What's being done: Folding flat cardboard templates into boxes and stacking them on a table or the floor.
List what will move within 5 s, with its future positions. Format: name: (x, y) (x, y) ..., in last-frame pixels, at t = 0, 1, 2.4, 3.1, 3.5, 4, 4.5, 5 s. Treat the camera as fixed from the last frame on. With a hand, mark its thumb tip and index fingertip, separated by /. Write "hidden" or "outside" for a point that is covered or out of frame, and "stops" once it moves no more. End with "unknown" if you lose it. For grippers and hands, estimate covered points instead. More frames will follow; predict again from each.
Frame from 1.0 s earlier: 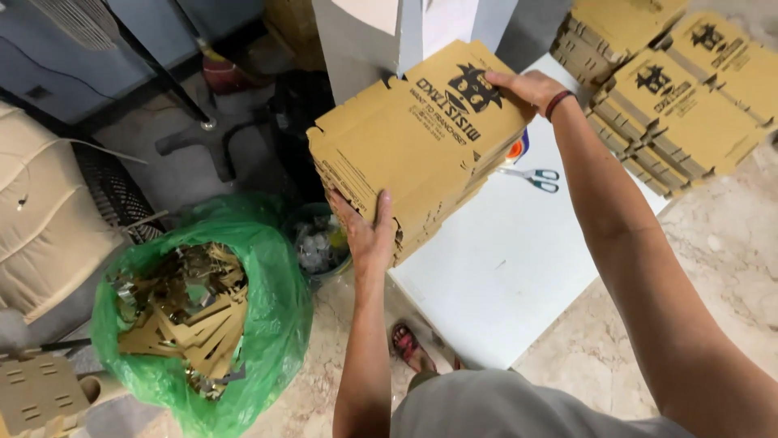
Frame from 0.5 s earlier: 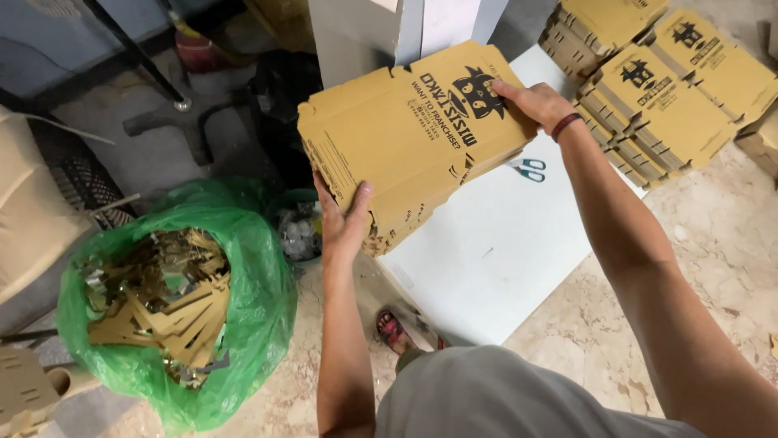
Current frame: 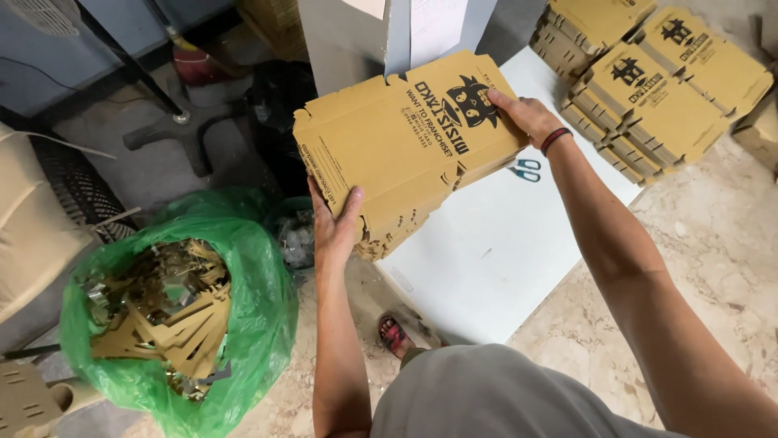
stack of flat printed cardboard box templates: (407, 146) (400, 176) (423, 193) (417, 225) (412, 228) (408, 236) (413, 220) (391, 230)
left hand: (358, 186)/(307, 178) (294, 198)/(273, 193) (430, 209)/(377, 241) (410, 240)/(367, 255) (410, 261)/(378, 263) (418, 274)/(406, 255) (409, 257)/(403, 244) (390, 297)/(365, 269)
right hand: (484, 90)/(504, 109) (515, 158)/(482, 167) (428, 155)/(437, 138) (453, 174)/(453, 174) (449, 154)/(449, 161) (425, 167)/(434, 165) (406, 154)/(415, 169) (424, 159)/(419, 145)

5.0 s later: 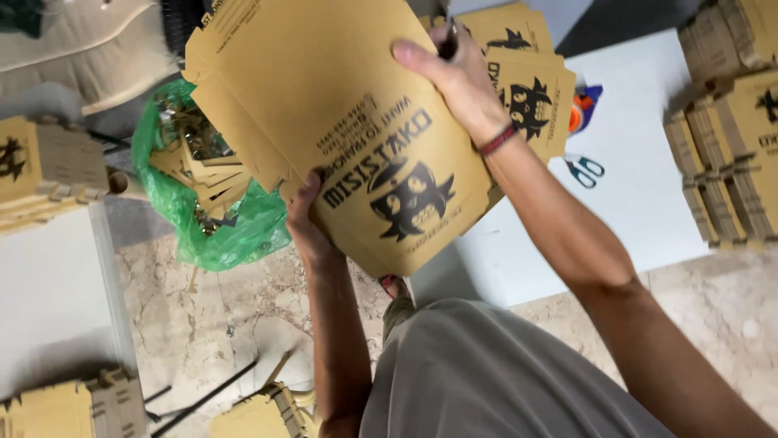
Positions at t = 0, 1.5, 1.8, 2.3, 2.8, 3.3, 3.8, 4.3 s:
stack of flat printed cardboard box templates: (346, 122) outside outside outside outside outside outside hidden
left hand: (314, 179)/(317, 153) outside outside outside outside outside outside/(371, 418) (337, 251)/(305, 224)
right hand: (396, 55)/(419, 52) outside outside outside outside/(300, 428) outside (497, 437)/(490, 432) (462, 208)/(463, 207)

